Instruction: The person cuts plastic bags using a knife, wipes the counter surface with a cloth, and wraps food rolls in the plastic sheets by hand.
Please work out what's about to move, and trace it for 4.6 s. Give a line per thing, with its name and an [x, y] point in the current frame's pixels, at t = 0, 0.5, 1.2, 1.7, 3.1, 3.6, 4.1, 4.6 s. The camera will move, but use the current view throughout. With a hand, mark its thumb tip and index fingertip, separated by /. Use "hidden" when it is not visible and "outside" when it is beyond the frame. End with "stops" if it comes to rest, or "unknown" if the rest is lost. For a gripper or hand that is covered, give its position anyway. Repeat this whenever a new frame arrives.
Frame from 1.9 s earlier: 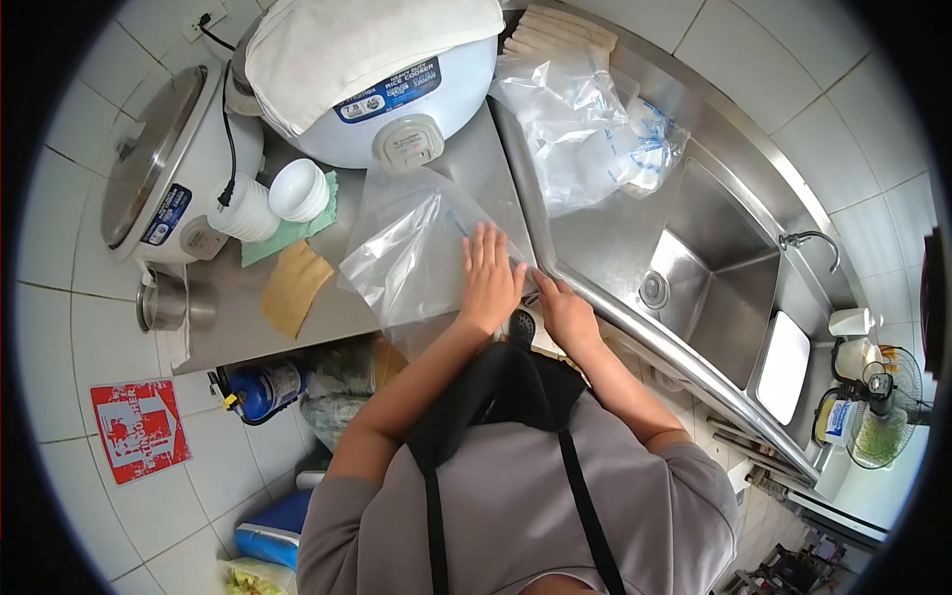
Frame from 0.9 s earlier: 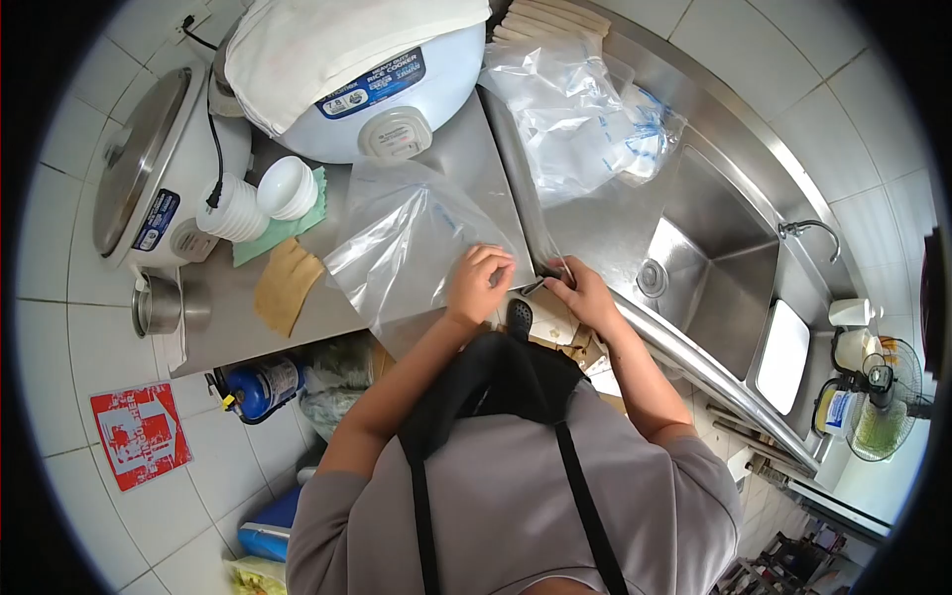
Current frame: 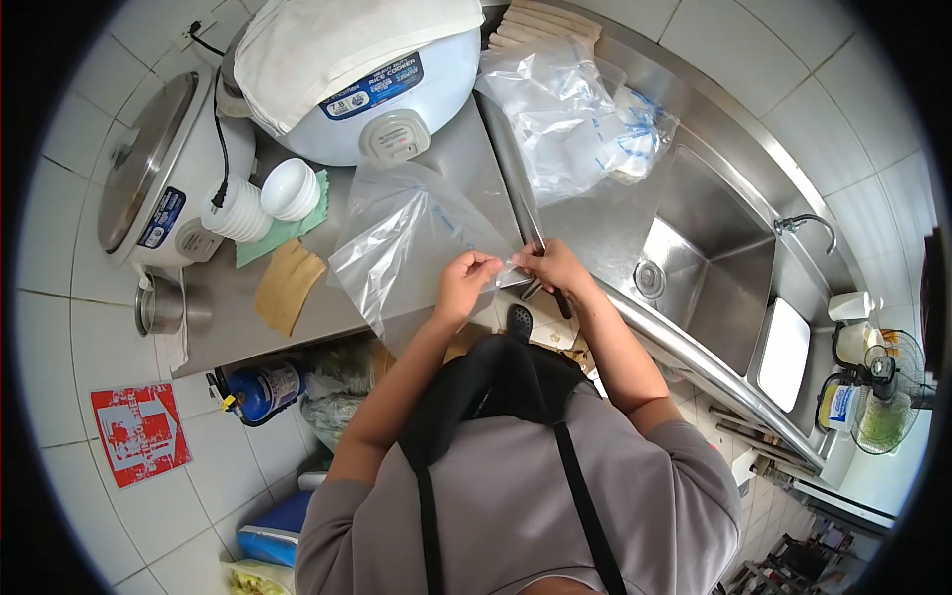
knife with dark brown handle: [543, 253] [551, 255] [549, 267] [508, 243] [429, 180] [495, 242] [510, 251] [533, 230]
clear plastic bag: [418, 256] [421, 254] [419, 254] [411, 265] [397, 267] [395, 255] [412, 255] [405, 250]
left hand: [497, 262]/[497, 264] [499, 258]/[499, 260] [506, 259]/[510, 260] [481, 307]/[471, 284] [499, 275]/[460, 236] [455, 287]/[449, 268] [494, 237]/[467, 208] [492, 238]/[466, 207]
right hand: [513, 258]/[521, 266] [525, 262]/[534, 268] [551, 271]/[554, 254] [527, 259]/[497, 232] [445, 198]/[428, 179] [501, 263]/[498, 237] [512, 262]/[519, 248] [539, 240]/[541, 226]

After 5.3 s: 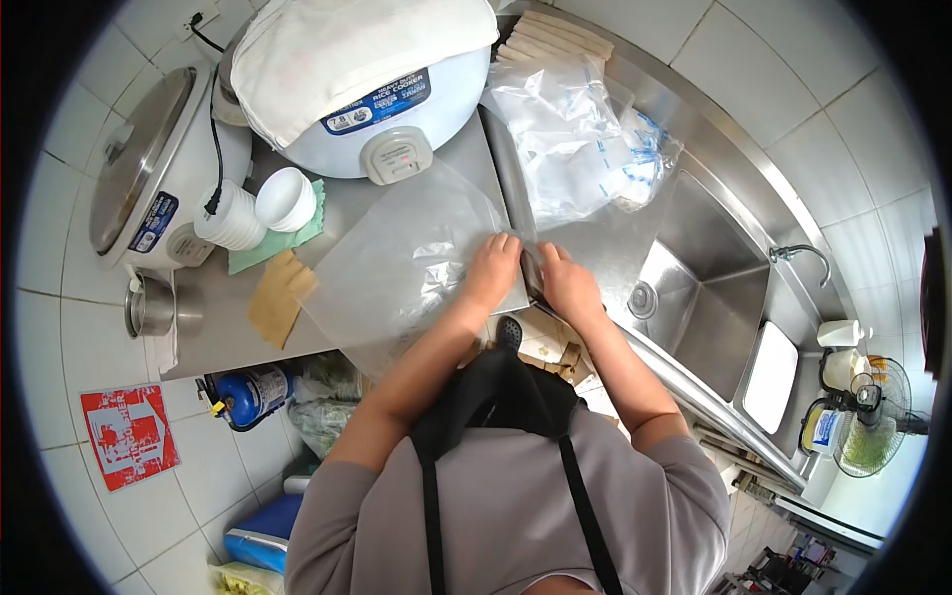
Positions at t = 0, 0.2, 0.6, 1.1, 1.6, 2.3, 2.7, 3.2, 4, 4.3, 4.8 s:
knife with dark brown handle: [540, 259] [531, 248] [523, 208] [530, 230] [522, 267] [528, 263] [529, 274] [527, 281] [533, 275] [537, 294] [536, 282]
clear plastic bag: [411, 265] [415, 261] [424, 266] [418, 274] [396, 296] [427, 298] [418, 265] [412, 265] [420, 266] [422, 269] [418, 262]
left hand: [518, 249]/[515, 248] [526, 262]/[524, 260] [524, 301]/[519, 296] [449, 346]/[444, 340] [512, 285]/[483, 246] [351, 267]/[326, 267] [366, 197]/[346, 173] [511, 278]/[481, 240] [519, 312]/[515, 304] [510, 278]/[482, 246] [517, 283]/[479, 247]
right hand: [546, 269]/[545, 249] [538, 261]/[530, 238] [535, 220]/[522, 201] [542, 245]/[527, 225] [523, 280]/[526, 265] [545, 276]/[523, 258] [551, 294]/[527, 267] [534, 295]/[534, 276] [540, 292]/[536, 273] [544, 312]/[539, 289] [544, 300]/[542, 284]

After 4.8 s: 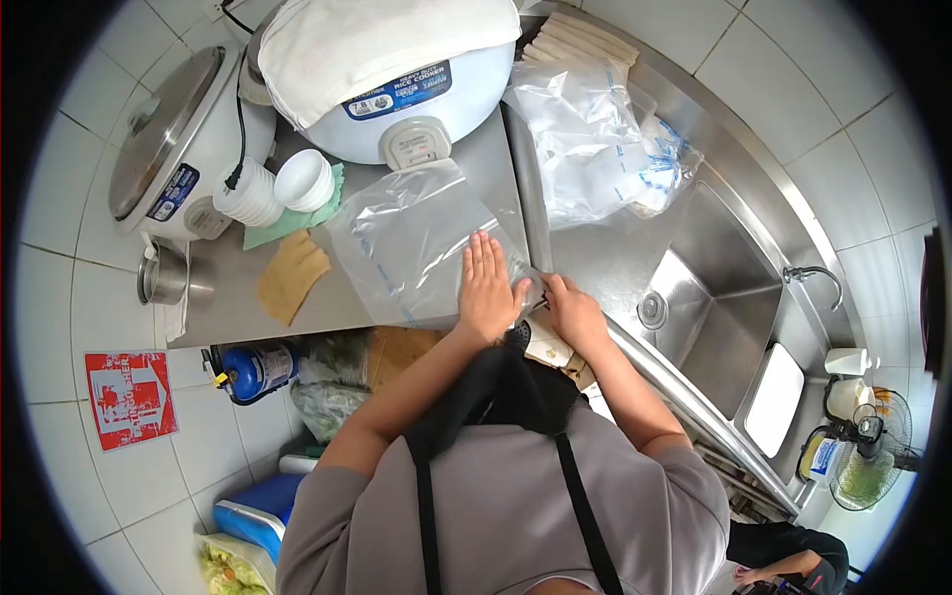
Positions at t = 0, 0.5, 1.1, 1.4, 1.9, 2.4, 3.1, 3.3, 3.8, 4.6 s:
knife with dark brown handle: [544, 280] [546, 286] [517, 243] [506, 176] [525, 196] [631, 85] [655, 175] [647, 171] [647, 173] [750, 159]
clear plastic bag: [428, 250] [429, 250] [426, 261] [440, 250] [463, 250] [579, 136] [586, 145] stops
clear plastic bag: hidden hidden hidden hidden hidden hidden hidden hidden [645, 179] [702, 131]
left hand: [525, 279]/[490, 240] [516, 270]/[481, 233] [514, 272]/[477, 235] [531, 302]/[502, 252] [452, 263]/[435, 230] [596, 178]/[587, 145] [643, 199]/[653, 182] [646, 222]/[653, 201] [638, 220]/[638, 187] [654, 227]/[646, 192]
right hand: [550, 297]/[550, 282] [550, 302]/[547, 284] [524, 263]/[521, 246] [511, 185]/[512, 174] [513, 201]/[527, 195] [617, 90]/[623, 91] [653, 179]/[650, 171] [651, 175]/[643, 164] [647, 178]/[641, 172] [754, 138]/[749, 139]

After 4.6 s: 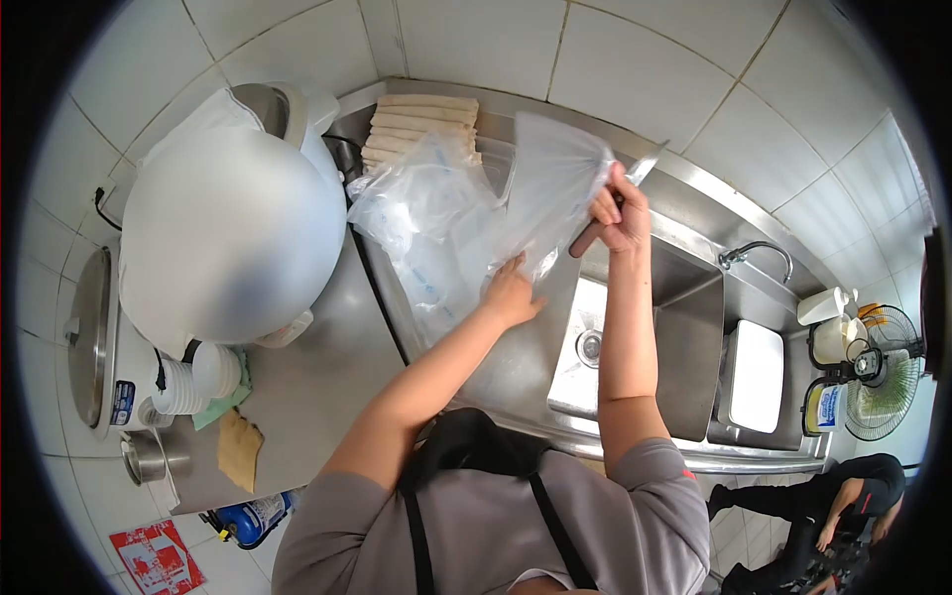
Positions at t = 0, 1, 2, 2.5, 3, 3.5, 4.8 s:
knife with dark brown handle: [619, 198] [185, 512] [287, 446] [423, 338] [399, 368] [411, 364] [409, 380]
clear plastic bag: [547, 193] [209, 535] [273, 505] [349, 440] [311, 443] stops
left hand: [544, 301]/[525, 264] [236, 554]/[229, 553] [251, 490]/[255, 486] [305, 429]/[267, 420] [223, 426]/[209, 418] [393, 406]/[379, 406] [387, 401]/[381, 401]
right hand: [617, 168]/[611, 174] [179, 522]/[182, 520] [278, 472]/[278, 456] [409, 361]/[416, 350] [374, 388]/[393, 384] [392, 380]/[409, 369] [385, 392]/[395, 392]

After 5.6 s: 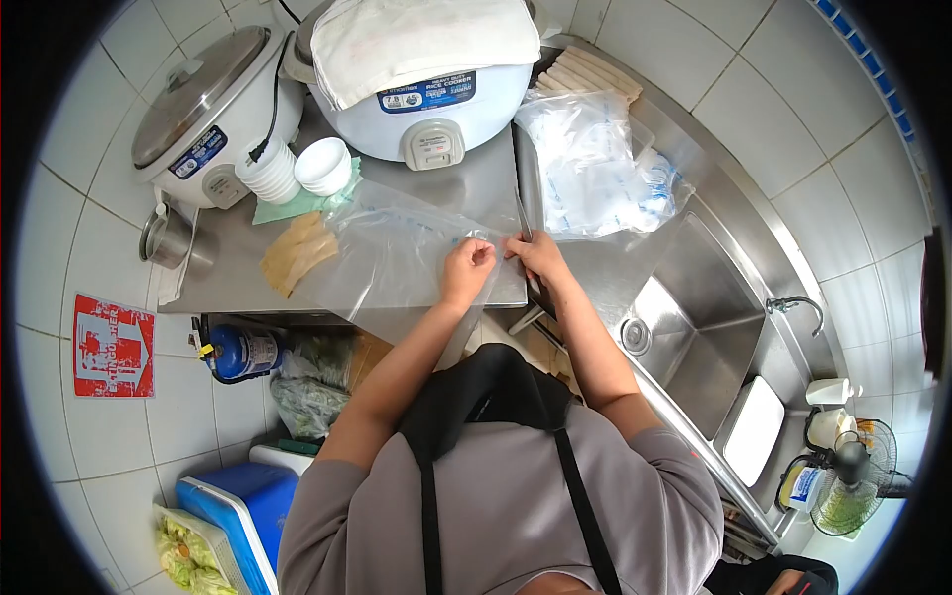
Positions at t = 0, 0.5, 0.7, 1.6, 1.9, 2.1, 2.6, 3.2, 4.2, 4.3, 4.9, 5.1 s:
knife with dark brown handle: [527, 242] [528, 242] [532, 247] [529, 253] [524, 271] [530, 281] [530, 275] [546, 288] [538, 285] [547, 289] [536, 273] [533, 258]
clear plastic bag: [405, 265] [404, 264] [403, 266] [401, 259] [416, 257] [419, 254] [425, 254] [433, 253] stops
left hand: [491, 252]/[487, 250] [493, 251]/[487, 250] [486, 245]/[484, 245] [499, 266]/[494, 265] [508, 269]/[485, 238] [514, 272]/[486, 238] unknown
right hand: [506, 241]/[509, 251] [498, 244]/[505, 250] [513, 249]/[525, 242] [524, 260]/[515, 243] [528, 293]/[528, 269] [536, 299]/[536, 279] [534, 291]/[533, 271] [548, 307]/[547, 284] [536, 306]/[544, 289] [545, 307]/[552, 292] [538, 295]/[542, 277] [533, 274]/[538, 259]

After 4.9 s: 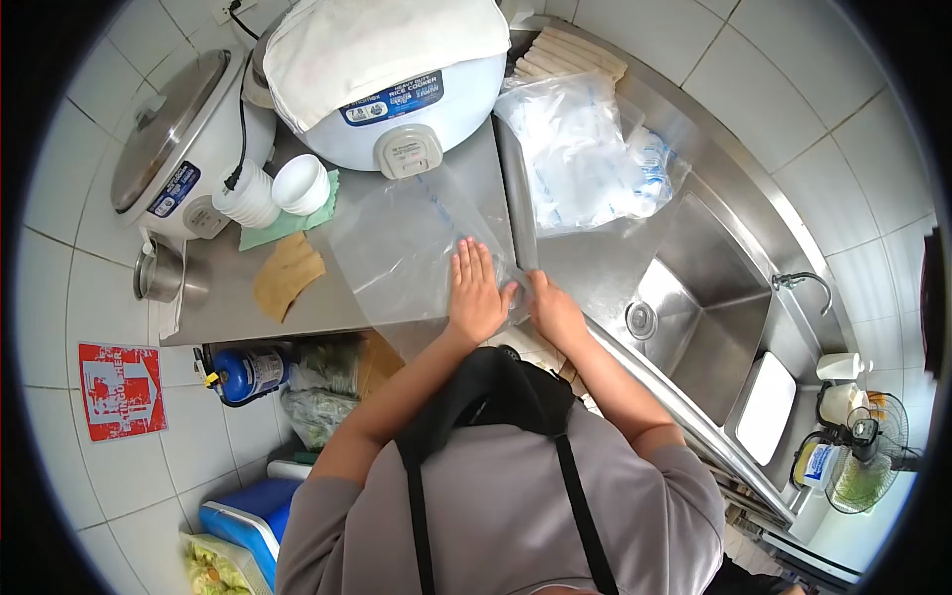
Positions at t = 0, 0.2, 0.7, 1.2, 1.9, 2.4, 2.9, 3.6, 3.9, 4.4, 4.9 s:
knife with dark brown handle: [528, 275] [524, 261] [519, 278] [493, 211] [514, 263] [527, 262] [518, 253] [526, 280] [529, 272] [556, 257] [556, 269]
clear plastic bag: [421, 260] [422, 258] [422, 262] [431, 266] [411, 276] [406, 279] [403, 273] [415, 268] [408, 275] stops
left hand: [513, 284]/[479, 245] [514, 287]/[480, 246] [501, 264]/[472, 231] [504, 271]/[478, 236] [474, 253]/[466, 228] [497, 256]/[466, 228] [502, 261]/[466, 229] [511, 265]/[484, 233] [512, 268]/[483, 238] [517, 270]/[481, 238] [508, 271]/[503, 268]
right hand: [532, 298]/[535, 279] [525, 277]/[529, 261] [521, 293]/[526, 280] [494, 214]/[500, 204] [521, 291]/[516, 260] [531, 273]/[533, 254] [530, 271]/[519, 249] [544, 302]/[526, 273] [537, 289]/[533, 265] [552, 271]/[558, 255] [538, 275]/[548, 265]

